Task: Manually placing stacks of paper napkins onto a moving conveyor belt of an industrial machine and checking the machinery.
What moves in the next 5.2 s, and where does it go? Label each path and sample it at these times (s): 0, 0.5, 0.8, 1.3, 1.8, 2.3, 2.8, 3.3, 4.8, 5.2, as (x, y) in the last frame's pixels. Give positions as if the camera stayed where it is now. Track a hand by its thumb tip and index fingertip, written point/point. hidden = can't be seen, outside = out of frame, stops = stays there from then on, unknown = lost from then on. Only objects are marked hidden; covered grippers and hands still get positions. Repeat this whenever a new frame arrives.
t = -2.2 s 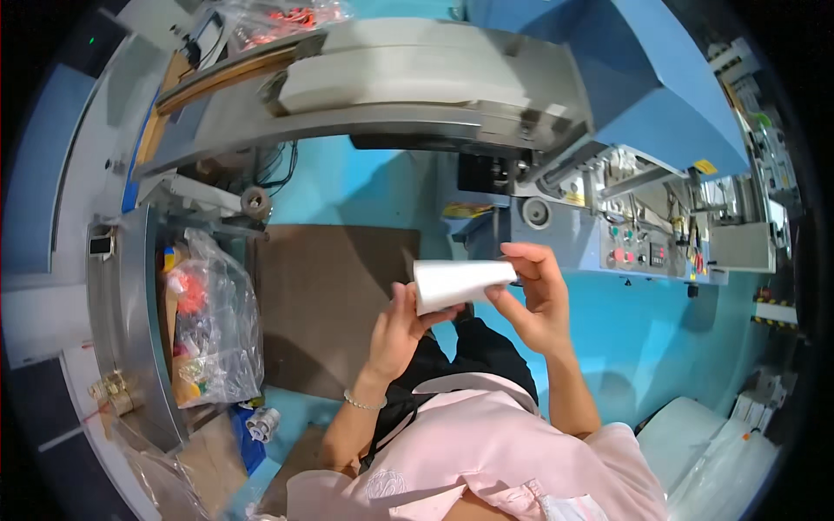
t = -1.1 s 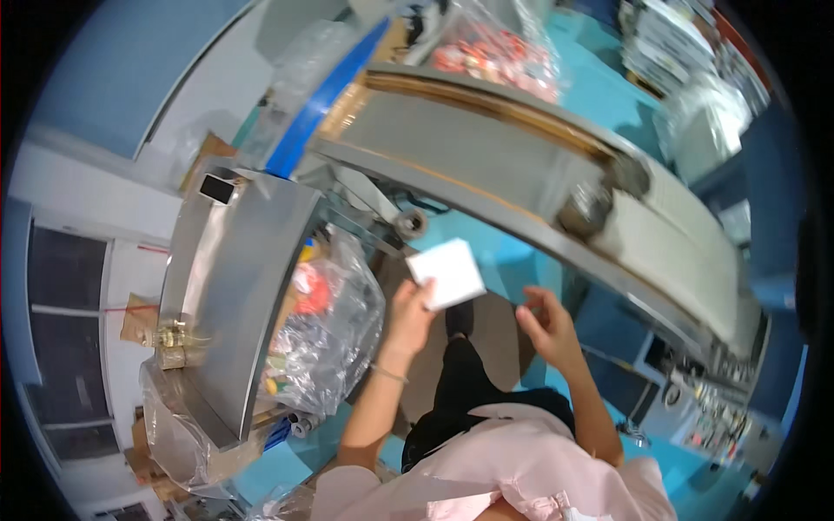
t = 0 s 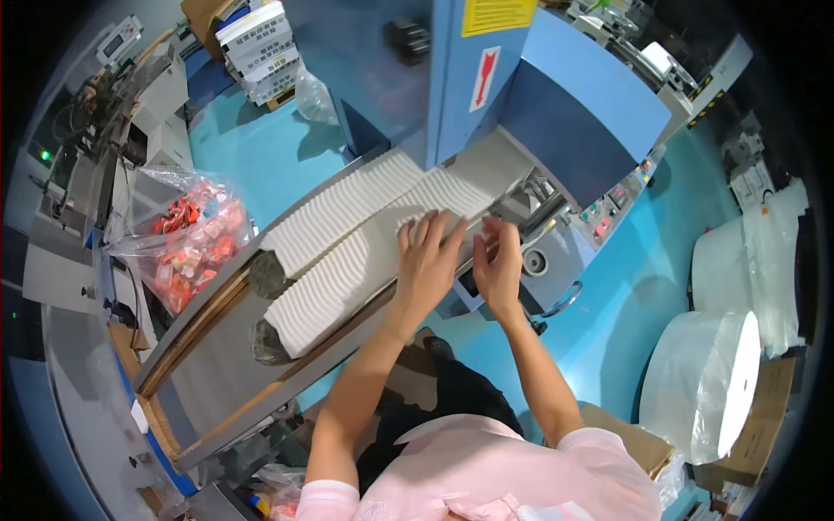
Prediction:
stack of white paper napkins: hidden hidden hidden (441, 193) (535, 347) (640, 373) (693, 380) (704, 331) (687, 180) (696, 181)
left hand: (452, 250)/(459, 226) (450, 225)/(453, 213) (445, 230)/(447, 218) (444, 233)/(444, 218) (500, 327)/(522, 344) (622, 381)/(624, 372) (680, 373)/(693, 367) (692, 332)/(694, 329) (686, 191)/(678, 188) (697, 191)/(688, 188)
right hand: (478, 240)/(482, 226) (471, 220)/(470, 202) (467, 217)/(468, 207) (460, 231)/(460, 217) (566, 350)/(570, 335) (653, 387)/(669, 370) (696, 395)/(708, 385) (710, 346)/(719, 335) (697, 188)/(702, 178) (705, 189)/(711, 182)

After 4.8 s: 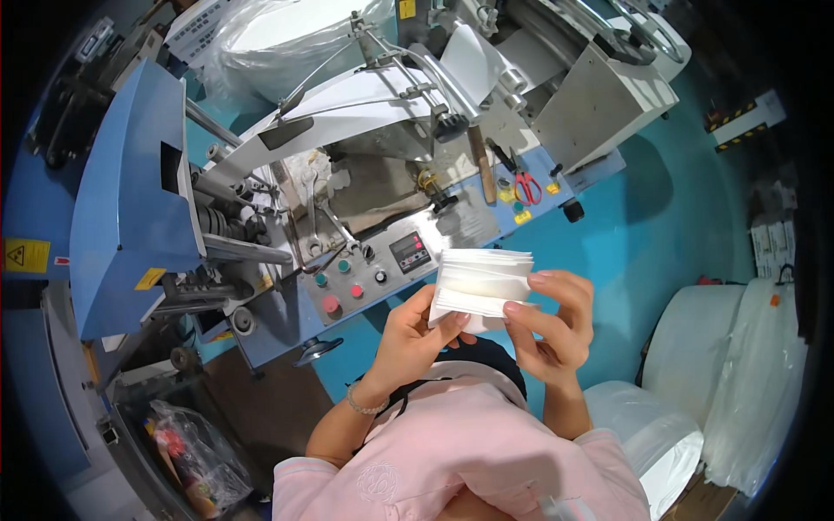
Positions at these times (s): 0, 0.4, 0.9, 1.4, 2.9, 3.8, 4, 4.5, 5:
stack of white paper napkins: (481, 288) (555, 284) (637, 294) (673, 258) (672, 172) (664, 201) (657, 218) (643, 246) (649, 196)
left hand: (465, 315)/(466, 293) (540, 309)/(535, 289) (618, 310)/(618, 296) (663, 266)/(658, 261) (682, 189)/(670, 177) (677, 216)/(664, 208) (674, 232)/(660, 228) (662, 254)/(645, 257) (663, 209)/(649, 209)
right hand: (511, 315)/(510, 308) (579, 310)/(590, 309) (647, 319)/(660, 320) (679, 277)/(690, 279) (609, 73)/(597, 46) (609, 166)/(610, 164) (565, 228)/(562, 230) (542, 229)/(549, 223) (606, 192)/(606, 197)

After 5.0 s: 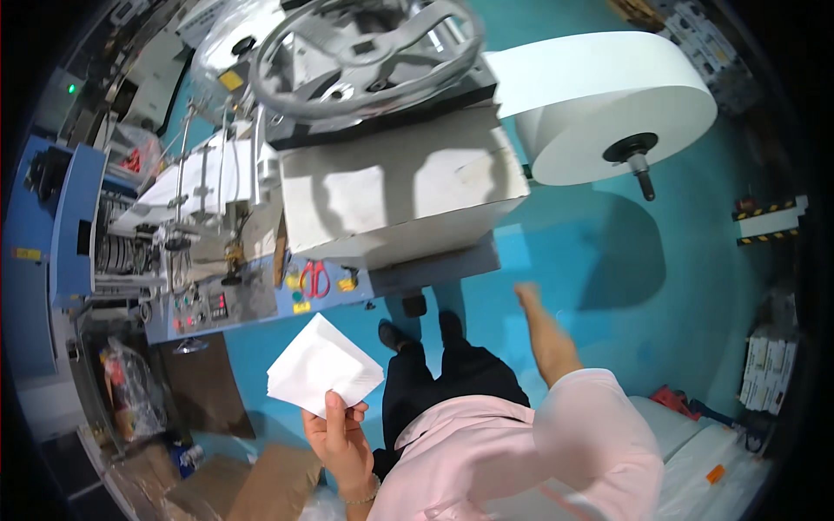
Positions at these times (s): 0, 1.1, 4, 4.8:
stack of white paper napkins: (323, 367) (381, 343) (129, 410) (328, 386)
left hand: (326, 395)/(325, 382) (385, 370)/(381, 358) (105, 496)/(93, 487) (318, 377)/(342, 365)
right hand: (504, 279)/(508, 284) (521, 121)/(510, 83) (123, 400)/(127, 397) (346, 381)/(342, 371)

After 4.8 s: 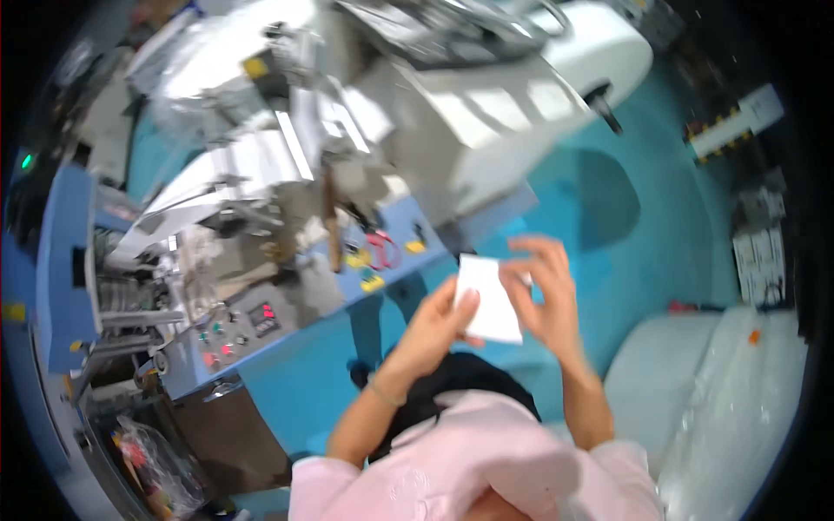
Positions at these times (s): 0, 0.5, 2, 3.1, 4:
stack of white paper napkins: (486, 300) (613, 219) (608, 106) (609, 116) (601, 115)
left hand: (475, 293)/(484, 282) (602, 196)/(607, 208) (607, 102)/(603, 108) (608, 112)/(599, 117) (602, 110)/(595, 117)
right hand: (509, 281)/(508, 268) (622, 212)/(626, 205) (600, 146)/(601, 141) (605, 132)/(604, 136) (588, 203)/(588, 206)

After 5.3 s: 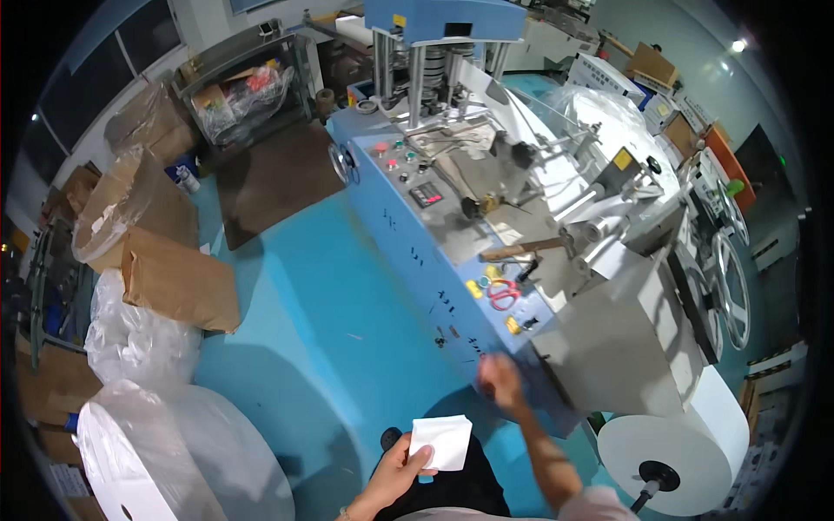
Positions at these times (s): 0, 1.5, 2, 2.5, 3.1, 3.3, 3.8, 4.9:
stack of white paper napkins: (440, 443) (316, 151) (316, 155) (315, 154) (340, 148) (371, 142) (427, 134) (290, 183)
black star knob on brass fitting: (470, 207) (485, 224) (484, 221) (486, 228) (483, 226) (477, 228) (469, 231) (492, 226)
left hand: (431, 445)/(435, 437) (308, 145)/(317, 153) (308, 146)/(319, 154) (308, 146)/(318, 154) (333, 140)/(342, 149) (364, 134)/(372, 142) (420, 122)/(425, 131) (281, 179)/(288, 184)
right hand: (490, 367)/(488, 370) (485, 230)/(493, 241) (482, 222)/(498, 237) (492, 227)/(490, 244) (488, 226)/(491, 237) (471, 225)/(487, 233) (461, 216)/(478, 229) (499, 230)/(516, 243)

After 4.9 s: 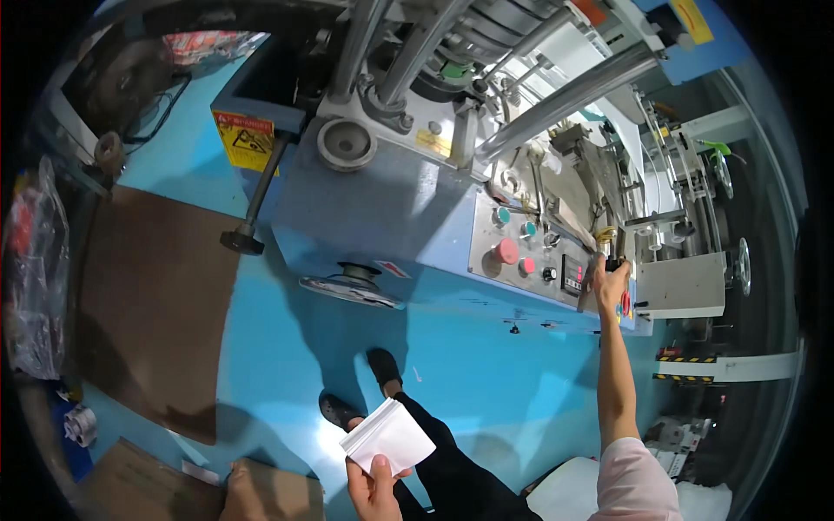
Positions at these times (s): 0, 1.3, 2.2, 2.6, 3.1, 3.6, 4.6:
stack of white paper napkins: (388, 439) (384, 432) (592, 215) (598, 220) (589, 352) (490, 441) (468, 432)
left hand: (379, 456)/(367, 436) (381, 452)/(368, 430) (601, 231)/(577, 214) (608, 237)/(591, 226) (585, 383)/(572, 364) (482, 466)/(478, 452) (463, 456)/(462, 445)
right hand: (602, 255)/(619, 261) (621, 250)/(624, 257) (602, 148)/(602, 143) (601, 137)/(605, 140) (629, 255)/(637, 253) (619, 257)/(616, 269) (619, 256)/(620, 260)

